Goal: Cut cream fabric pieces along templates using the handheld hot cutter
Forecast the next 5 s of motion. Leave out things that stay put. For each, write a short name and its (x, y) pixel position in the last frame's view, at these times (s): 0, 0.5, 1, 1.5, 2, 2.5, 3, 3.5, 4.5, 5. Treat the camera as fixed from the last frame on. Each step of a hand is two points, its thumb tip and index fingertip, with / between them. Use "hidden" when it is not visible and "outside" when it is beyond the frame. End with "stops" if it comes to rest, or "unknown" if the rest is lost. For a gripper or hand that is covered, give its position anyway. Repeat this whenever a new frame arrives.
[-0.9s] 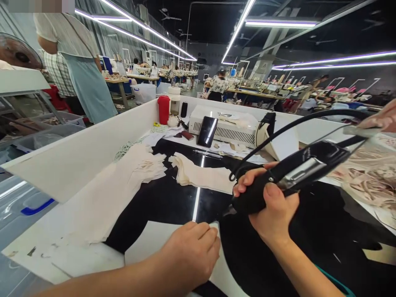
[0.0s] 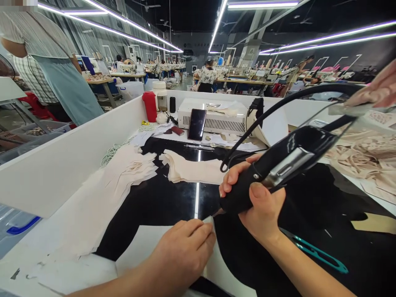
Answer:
black handheld hot cutter: (275, 169) (276, 169) (285, 167) (279, 170) (277, 171) (274, 174) (279, 173) (345, 200) (375, 228) (384, 229)
cream fabric piece: (170, 252) (169, 253) (169, 252) (170, 253) (170, 253) (169, 253) (170, 253) (163, 235) stops
left hand: (210, 241)/(215, 235) (208, 241)/(215, 232) (208, 239)/(215, 232) (209, 240)/(215, 231) (210, 241)/(216, 233) (210, 243)/(214, 231) (208, 240)/(213, 231) (204, 239)/(212, 232) (234, 288)/(229, 259) (233, 285)/(228, 259)
right hand: (248, 181)/(248, 163) (249, 181)/(247, 164) (254, 178)/(253, 161) (247, 182)/(249, 165) (245, 182)/(248, 167) (243, 185)/(244, 168) (243, 180)/(247, 167) (302, 213)/(289, 184) (314, 244)/(300, 205) (320, 245)/(303, 203)

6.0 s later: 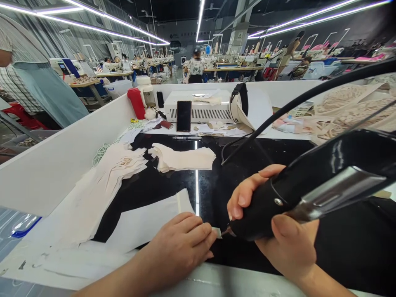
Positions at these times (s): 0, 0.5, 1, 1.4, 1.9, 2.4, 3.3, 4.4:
black handheld hot cutter: (317, 186) (318, 186) (301, 192) (295, 195) (290, 194) (295, 194) (291, 205) (287, 154)
cream fabric piece: (156, 221) (158, 222) (163, 222) (165, 228) (163, 229) (165, 226) (165, 224) hidden
left hand: (219, 250)/(217, 233) (204, 247)/(206, 234) (207, 249)/(207, 233) (212, 260)/(212, 242) (210, 256)/(210, 242) (210, 255)/(209, 240) (210, 249)/(210, 235) unknown
right hand: (275, 214)/(262, 177) (277, 212)/(269, 179) (277, 201)/(273, 171) (253, 207)/(258, 175) (251, 206)/(259, 177) (256, 202)/(265, 178) (270, 220)/(267, 180) (255, 162)/(258, 149)

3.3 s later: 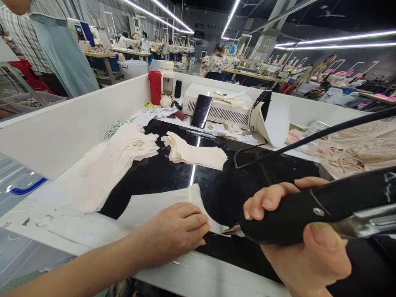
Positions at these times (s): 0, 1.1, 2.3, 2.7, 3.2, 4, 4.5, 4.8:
black handheld hot cutter: (331, 210) (323, 165) (270, 163) (269, 162) (275, 170) (295, 168) (291, 171) (287, 170)
cream fabric piece: (167, 208) hidden (176, 225) (176, 226) (175, 230) (178, 233) (174, 219) (177, 218)
right hand: (310, 220)/(300, 185) (289, 166)/(287, 156) (241, 165)/(244, 163) (237, 167)/(242, 161) (240, 175)/(240, 160) (260, 176)/(255, 164) (256, 176)/(251, 165) (254, 177)/(251, 164)

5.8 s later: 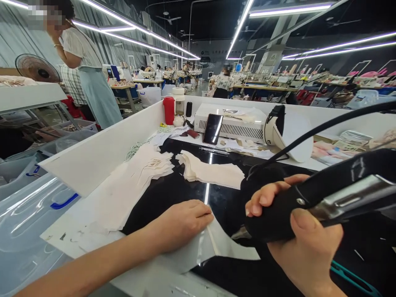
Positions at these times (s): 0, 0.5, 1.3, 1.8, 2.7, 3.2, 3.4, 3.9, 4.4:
black handheld hot cutter: (328, 198) (281, 167) (292, 171) (287, 175) (304, 182) (372, 219) (386, 220) (372, 216) (333, 201)
cream fabric piece: (199, 245) (201, 246) (201, 246) (200, 247) (198, 243) (194, 230) stops
left hand: (206, 219)/(212, 220) (207, 221)/(214, 221) (206, 222)/(215, 223) (207, 223)/(215, 225) (202, 223)/(211, 226) (220, 244)/(225, 249) (224, 252)/(225, 248) (226, 265)/(223, 250) (226, 266)/(226, 251)
right hand: (290, 204)/(287, 184) (245, 168)/(254, 161) (253, 173)/(260, 166) (250, 176)/(260, 170) (269, 188)/(275, 178) (326, 225)/(323, 203) (325, 227)/(324, 206) (326, 224)/(321, 202) (287, 206)/(291, 194)

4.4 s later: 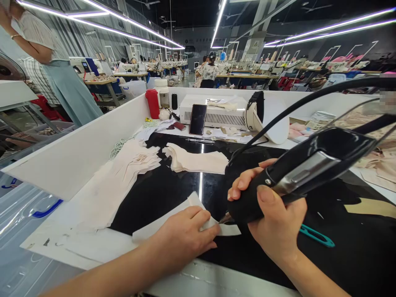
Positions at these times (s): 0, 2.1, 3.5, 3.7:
black handheld hot cutter: (297, 173) outside stops
cream fabric piece: (183, 216) (191, 211) (193, 163) (194, 162)
left hand: (215, 244)/(213, 231) (195, 178)/(193, 180) (138, 154)/(135, 149) (135, 158)/(132, 154)
right hand: (254, 181)/(260, 171) (201, 205)/(194, 204) (204, 162)/(200, 162) (200, 166)/(197, 167)

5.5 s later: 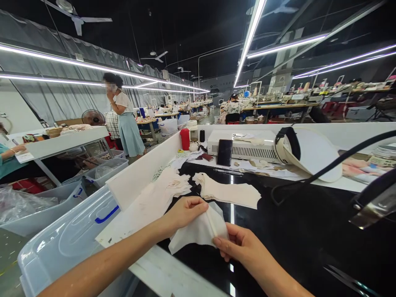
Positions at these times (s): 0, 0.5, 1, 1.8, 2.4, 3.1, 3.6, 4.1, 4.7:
black handheld hot cutter: (377, 202) (377, 202) (377, 202) hidden hidden hidden hidden (352, 216) (283, 207)
cream fabric piece: (199, 229) (200, 237) (216, 265) (215, 245) (213, 243) (217, 245) (217, 245) (214, 242) (209, 239)
left hand: (212, 206)/(205, 215) (221, 218)/(213, 227) (219, 253)/(209, 257) (211, 234)/(222, 235) (214, 236)/(221, 236) (218, 235)/(223, 239) (214, 234)/(225, 236) (227, 255)/(231, 265) (242, 279)/(234, 292)

